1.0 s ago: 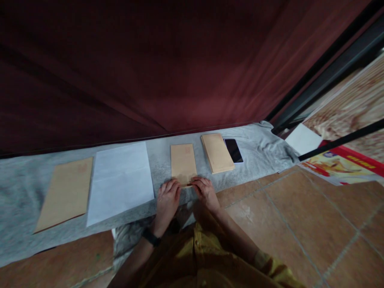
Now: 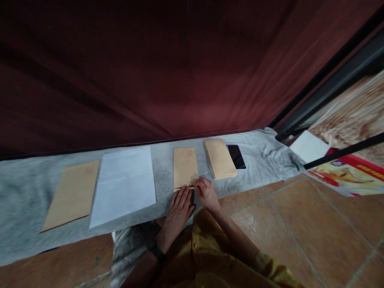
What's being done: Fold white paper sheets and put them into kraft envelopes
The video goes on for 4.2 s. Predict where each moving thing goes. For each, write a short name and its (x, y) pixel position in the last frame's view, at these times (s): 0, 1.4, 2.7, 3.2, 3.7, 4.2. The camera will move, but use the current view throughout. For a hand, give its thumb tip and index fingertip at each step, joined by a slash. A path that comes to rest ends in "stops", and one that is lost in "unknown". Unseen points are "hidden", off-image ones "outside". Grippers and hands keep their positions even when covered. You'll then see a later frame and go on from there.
left hand: (192, 205)/(191, 192) (185, 205)/(188, 192) (184, 200)/(181, 190) (182, 205)/(186, 189) (185, 204)/(190, 189) (188, 204)/(189, 190)
right hand: (196, 187)/(194, 188) (190, 201)/(189, 188) (195, 199)/(196, 186) (187, 203)/(186, 189) (190, 201)/(189, 187) (193, 200)/(193, 188)

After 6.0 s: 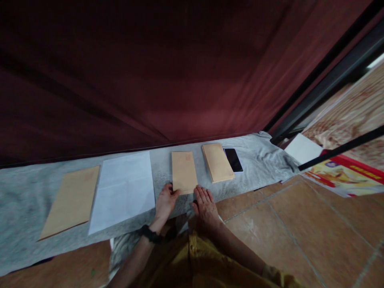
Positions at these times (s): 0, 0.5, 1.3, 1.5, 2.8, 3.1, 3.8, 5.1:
left hand: (178, 191)/(175, 189) (179, 192)/(177, 197) (192, 206)/(192, 195) (190, 207)/(189, 195) (182, 192)/(179, 192) unknown
right hand: (194, 203)/(195, 191) (184, 207)/(184, 193) (195, 205)/(194, 192) (195, 205)/(195, 191) (187, 204)/(187, 192) (188, 203)/(185, 190) (192, 196)/(187, 184) (198, 185)/(200, 187)

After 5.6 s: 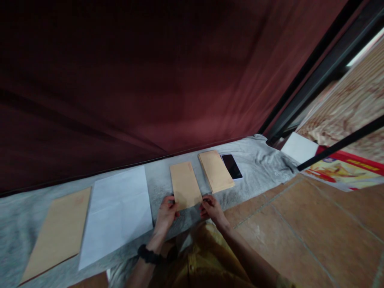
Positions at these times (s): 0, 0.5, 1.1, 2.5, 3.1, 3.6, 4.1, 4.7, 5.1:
kraft envelope: (185, 186) (185, 185) (185, 183) (185, 183) (173, 174) (180, 185) stops
left hand: (180, 202)/(176, 200) (178, 204)/(177, 199) (192, 222)/(193, 206) (195, 220)/(192, 204) (176, 198)/(178, 193) (185, 202)/(180, 203) (177, 206)/(174, 202) (177, 211)/(177, 207) (189, 222)/(189, 209)
right hand: (201, 200)/(201, 199) (196, 214)/(191, 202) (199, 216)/(192, 205) (201, 201)/(201, 198) (190, 199)/(187, 192) (189, 201)/(190, 203) (196, 203)/(195, 195) (194, 221)/(187, 207) (195, 223)/(189, 208)

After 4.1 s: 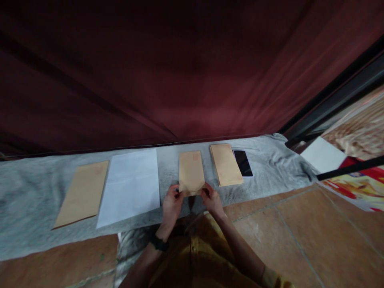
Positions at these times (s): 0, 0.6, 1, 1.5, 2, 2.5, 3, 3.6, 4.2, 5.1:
left hand: (184, 191)/(180, 187) (182, 196)/(183, 192) (194, 208)/(194, 196) (192, 209)/(194, 196) (194, 212)/(192, 195) (192, 212)/(187, 195) (191, 210)/(192, 193) (190, 211)/(189, 194) (187, 208)/(182, 195) (187, 193)/(181, 192)
right hand: (202, 192)/(202, 184) (197, 208)/(193, 194) (199, 210)/(194, 195) (198, 207)/(195, 194) (200, 207)/(198, 193) (203, 207)/(201, 193) (197, 208)/(195, 194) (198, 207)/(199, 193) stops

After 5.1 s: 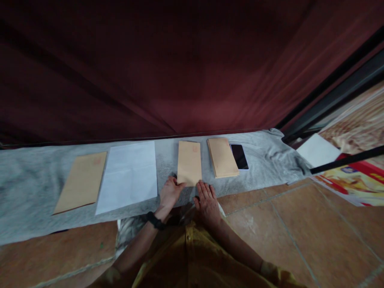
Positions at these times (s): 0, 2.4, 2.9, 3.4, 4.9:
kraft envelope: (189, 163) (200, 158) (224, 147) (225, 155) (221, 158)
left hand: (184, 184)/(178, 183) (199, 178)/(194, 172) (225, 164)/(219, 159) (224, 168)/(217, 164) (216, 151)/(215, 149)
right hand: (196, 198)/(197, 184) (214, 174)/(214, 176) (240, 162)/(239, 163) unknown

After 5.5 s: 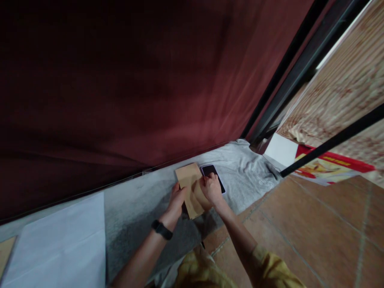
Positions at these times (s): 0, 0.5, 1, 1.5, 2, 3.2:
left hand: (190, 188)/(188, 182) (187, 195)/(181, 186) (205, 193)/(200, 180) (206, 195)/(200, 181) (190, 197)/(181, 187) (204, 195)/(199, 182)
right hand: (203, 180)/(203, 183) (207, 184)/(207, 180) (221, 204)/(216, 201) (219, 204)/(214, 200) (216, 203)/(211, 200) (214, 205)/(210, 201)

